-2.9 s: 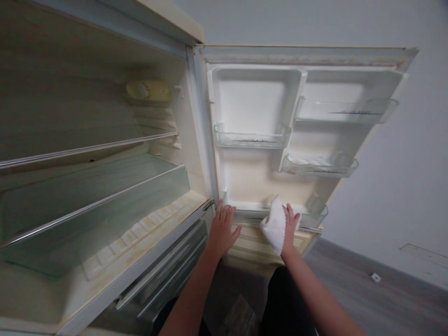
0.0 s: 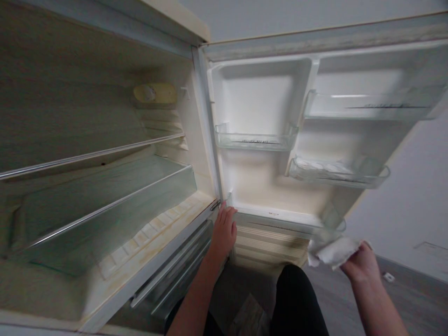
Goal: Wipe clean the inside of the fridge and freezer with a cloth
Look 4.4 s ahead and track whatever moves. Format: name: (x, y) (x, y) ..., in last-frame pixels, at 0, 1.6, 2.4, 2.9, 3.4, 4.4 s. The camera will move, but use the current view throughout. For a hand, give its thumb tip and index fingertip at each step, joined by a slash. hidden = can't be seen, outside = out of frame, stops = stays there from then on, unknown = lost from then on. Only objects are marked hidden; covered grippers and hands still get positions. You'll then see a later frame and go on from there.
white cleaning cloth: (333, 251) (238, 213) (273, 221) (313, 210) (318, 211) hidden
left hand: (232, 224)/(238, 212) (238, 260)/(240, 251) (236, 267)/(237, 262) (237, 275)/(239, 270) (237, 279)/(238, 276) (255, 297)/(251, 272)
right hand: (348, 241)/(344, 233) (226, 222)/(226, 214) (263, 229)/(263, 219) (298, 212)/(299, 205) (306, 214)/(306, 203) unknown

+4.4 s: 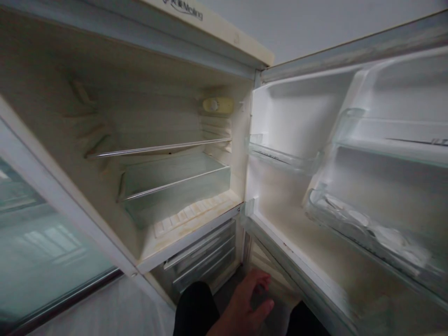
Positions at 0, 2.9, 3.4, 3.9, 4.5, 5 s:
white cleaning cloth: hidden hidden (292, 318) (294, 314) (258, 297) (244, 299)
white fridge door with shelves: hidden (170, 134) (173, 138) (174, 146) stops
left hand: (270, 305)/(269, 280) (146, 258)/(97, 260) (146, 257)/(94, 260) (200, 295)/(182, 276) (197, 255)/(204, 256) (198, 254)/(208, 257)

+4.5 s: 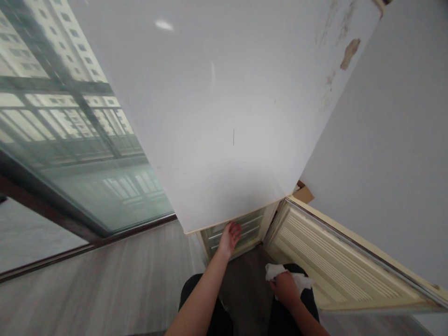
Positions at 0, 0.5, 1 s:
white cleaning cloth: (281, 274) (268, 271) (304, 288)
left hand: (233, 221)/(238, 224) (234, 221)/(241, 226) (230, 212)/(233, 213)
right hand: (271, 279)/(274, 284) (260, 276)/(260, 269) (299, 302)/(294, 295)

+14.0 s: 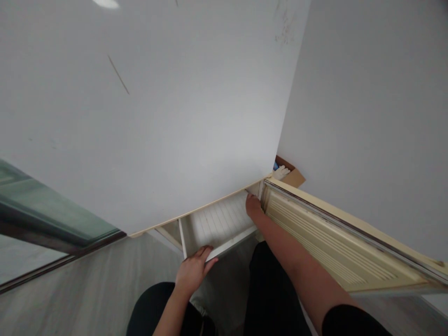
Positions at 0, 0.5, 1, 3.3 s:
white cleaning cloth: (251, 193) (252, 197) hidden (239, 250)
right hand: (250, 201)/(250, 194) (244, 209)/(240, 203) (235, 203)/(237, 202) (237, 251)/(239, 243)

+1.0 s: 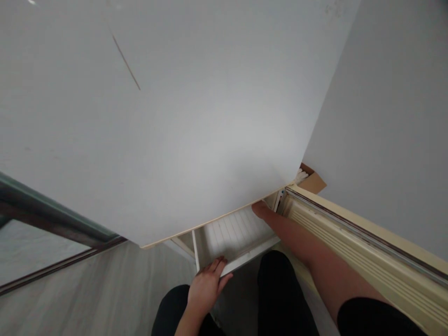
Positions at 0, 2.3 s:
right hand: (251, 209)/(253, 208) (256, 265)/(256, 256)

